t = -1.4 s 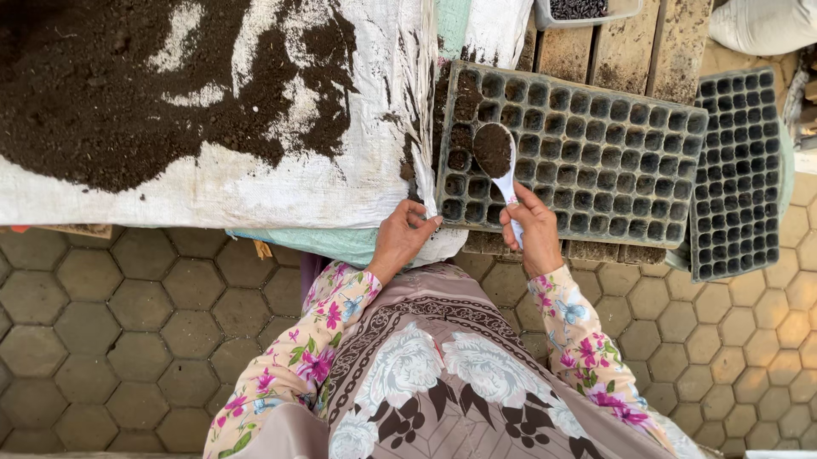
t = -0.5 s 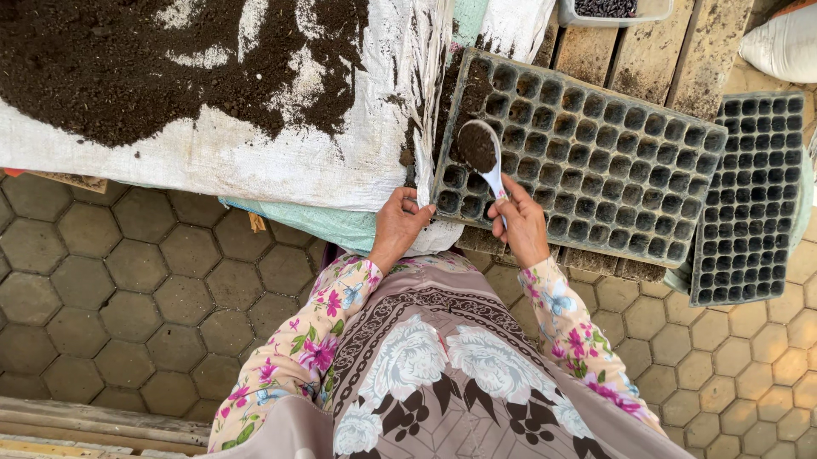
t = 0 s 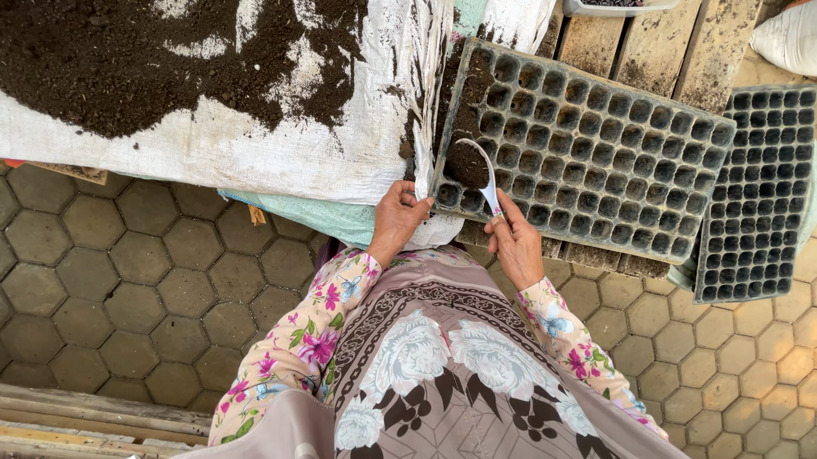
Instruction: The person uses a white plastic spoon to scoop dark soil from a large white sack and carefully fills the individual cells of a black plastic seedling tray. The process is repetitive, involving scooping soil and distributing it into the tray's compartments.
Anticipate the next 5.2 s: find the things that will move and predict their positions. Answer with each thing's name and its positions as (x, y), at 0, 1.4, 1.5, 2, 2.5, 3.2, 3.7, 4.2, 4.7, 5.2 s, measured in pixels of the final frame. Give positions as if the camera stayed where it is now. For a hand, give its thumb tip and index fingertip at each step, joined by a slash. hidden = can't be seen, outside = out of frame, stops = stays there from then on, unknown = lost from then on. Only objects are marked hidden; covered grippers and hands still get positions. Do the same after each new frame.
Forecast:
white plastic spoon: (483, 182) (469, 197) (472, 194) (466, 170) (321, 73) (137, 50) outside (113, 26) (334, 101) (476, 194)
left hand: (431, 201)/(420, 191) (425, 200)/(413, 191) (425, 200)/(412, 189) (421, 198)/(410, 188) (348, 189)/(353, 185) (316, 198)/(323, 198) (308, 206)/(317, 197) (314, 212)/(325, 193) (367, 212)/(375, 209) (406, 214)/(400, 212)
right hand: (497, 219)/(499, 192) (494, 236)/(489, 205) (496, 233)/(491, 203) (491, 209)/(488, 177) (341, 107)/(337, 79) (159, 83)/(154, 60) (140, 12)/outside (139, 50)/(136, 28) (358, 136)/(353, 112) (487, 232)/(487, 205)

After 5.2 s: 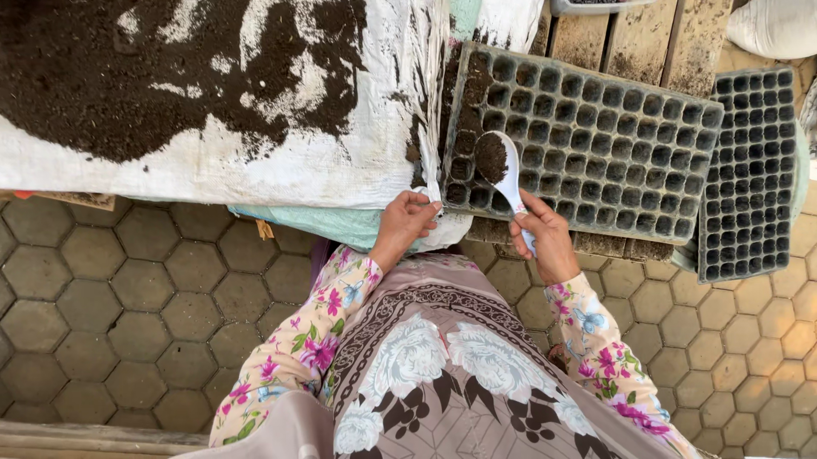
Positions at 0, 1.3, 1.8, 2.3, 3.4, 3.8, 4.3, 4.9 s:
white plastic spoon: (506, 180) (483, 191) (487, 147) (496, 87) (494, 80) (475, 64) outside outside
left hand: (436, 205)/(428, 204) (436, 202)/(424, 197) (433, 203)/(422, 197) (432, 203)/(421, 198) (424, 205)/(414, 200) (420, 200)/(412, 194) (372, 213)/(373, 200) (372, 234)/(378, 207)
right hand: (521, 216)/(517, 190) (506, 224)/(500, 198) (502, 185)/(505, 156) (513, 125)/(514, 95) (515, 110)/(510, 84) (489, 97)/(485, 78) (271, 16)/outside outside

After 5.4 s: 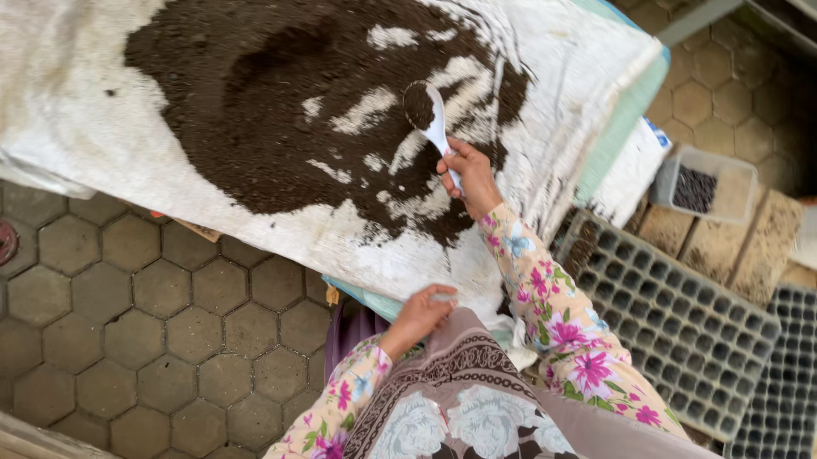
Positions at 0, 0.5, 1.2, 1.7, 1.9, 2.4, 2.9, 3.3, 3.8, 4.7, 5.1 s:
white plastic spoon: (433, 126) (420, 65) (365, 94) (434, 177) (510, 227) (618, 280) (614, 270) (608, 269) (611, 259) (409, 44) (385, 45)
left hand: (454, 306)/(457, 294) (382, 190)/(371, 178) (364, 133)/(348, 128) (451, 196)/(456, 194) (523, 252)/(525, 249) (604, 324)/(598, 310) (546, 352)/(542, 345) (534, 350)/(536, 345) (529, 347)/(531, 344) (403, 83)/(413, 79) (388, 79)/(380, 76)
right hand: (450, 157)/(445, 139) (442, 107)/(442, 81) (383, 122)/(376, 100) (456, 217)/(441, 195) (523, 269)/(513, 245) (607, 312)/(610, 294) (606, 303)/(615, 284) (602, 306)/(614, 285) (606, 297)/(618, 274) (415, 78)/(418, 57) (393, 73)/(394, 56)

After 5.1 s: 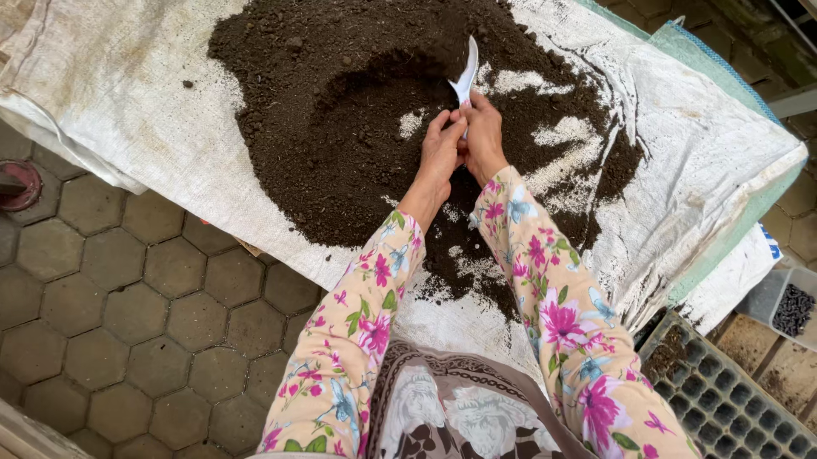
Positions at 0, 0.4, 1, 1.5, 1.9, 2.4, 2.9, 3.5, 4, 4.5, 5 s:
white plastic spoon: (465, 84) (501, 167) (628, 375) (656, 382) (652, 376) (647, 394) (626, 402) (655, 372) (579, 332) (420, 173) (419, 199)
left hand: (462, 120)/(453, 112) (513, 227)/(500, 194) (600, 430)/(599, 395) (570, 446)/(565, 421) (568, 443)/(565, 422) (567, 447)/(564, 422) (570, 451)/(564, 421) (567, 448)/(563, 421) (558, 375)/(565, 363) (419, 210)/(428, 202) (451, 249)/(426, 223)
right hand: (466, 111)/(470, 93) (507, 206)/(503, 181) (624, 414)/(624, 387) (643, 414)/(651, 392) (640, 407)/(648, 386) (639, 432)/(645, 407) (621, 444)/(630, 418) (645, 408)/(657, 385) (580, 383)/(584, 353) (425, 205)/(429, 188) (432, 236)/(428, 212)

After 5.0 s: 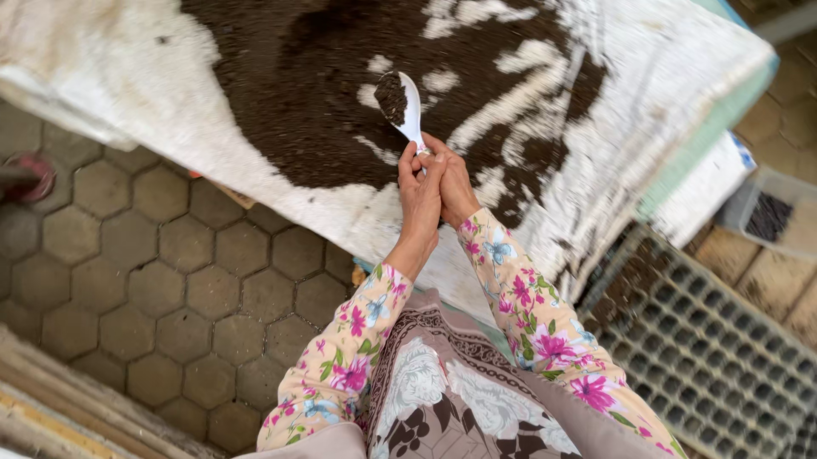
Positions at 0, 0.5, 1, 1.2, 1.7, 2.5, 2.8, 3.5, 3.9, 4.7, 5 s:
white plastic spoon: (406, 117) (589, 279) (628, 322) (634, 315) (624, 321) (626, 275) (490, 191) (359, 106) (463, 153) (626, 356) (615, 362)
left hand: (439, 157)/(415, 143) (604, 336)/(593, 308) (585, 351)/(570, 326) (580, 350)/(565, 325) (577, 350)/(563, 324) (573, 336)/(570, 323) (490, 238)/(502, 230) (378, 133)/(358, 133) (495, 210)/(466, 186) (573, 371)/(561, 368) (551, 336)/(545, 340)
right hand: (422, 155)/(418, 136) (591, 316)/(588, 296) (623, 358)/(630, 336) (625, 352)/(635, 330) (618, 363)/(629, 338) (620, 312)/(625, 289) (502, 229)/(501, 206) (374, 130)/(370, 111) (473, 193)/(469, 169) (623, 395)/(625, 372) (611, 399)/(615, 376)

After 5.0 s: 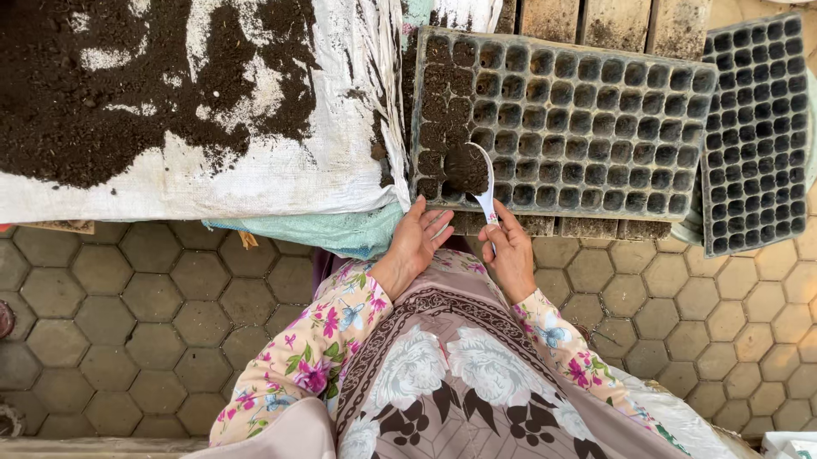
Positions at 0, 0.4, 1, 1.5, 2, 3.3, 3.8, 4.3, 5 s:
white plastic spoon: (481, 189) (480, 193) (484, 181) (475, 184) (478, 194) outside outside outside (504, 98)
left hand: (420, 198)/(430, 203) (418, 197)/(429, 202) (419, 198)/(429, 201) (420, 200)/(429, 202) (419, 198)/(427, 200) (93, 32)/(114, 21) (26, 0)/(46, 15) (161, 48)/(160, 40) (477, 202)/(472, 183)
right hand: (489, 227)/(492, 200) (489, 234)/(492, 207) (492, 223)/(496, 195) (490, 223)/(491, 196) (499, 237)/(499, 209) (124, 15)/outside (61, 0)/outside (182, 37)/(182, 11) (503, 145)/(509, 116)

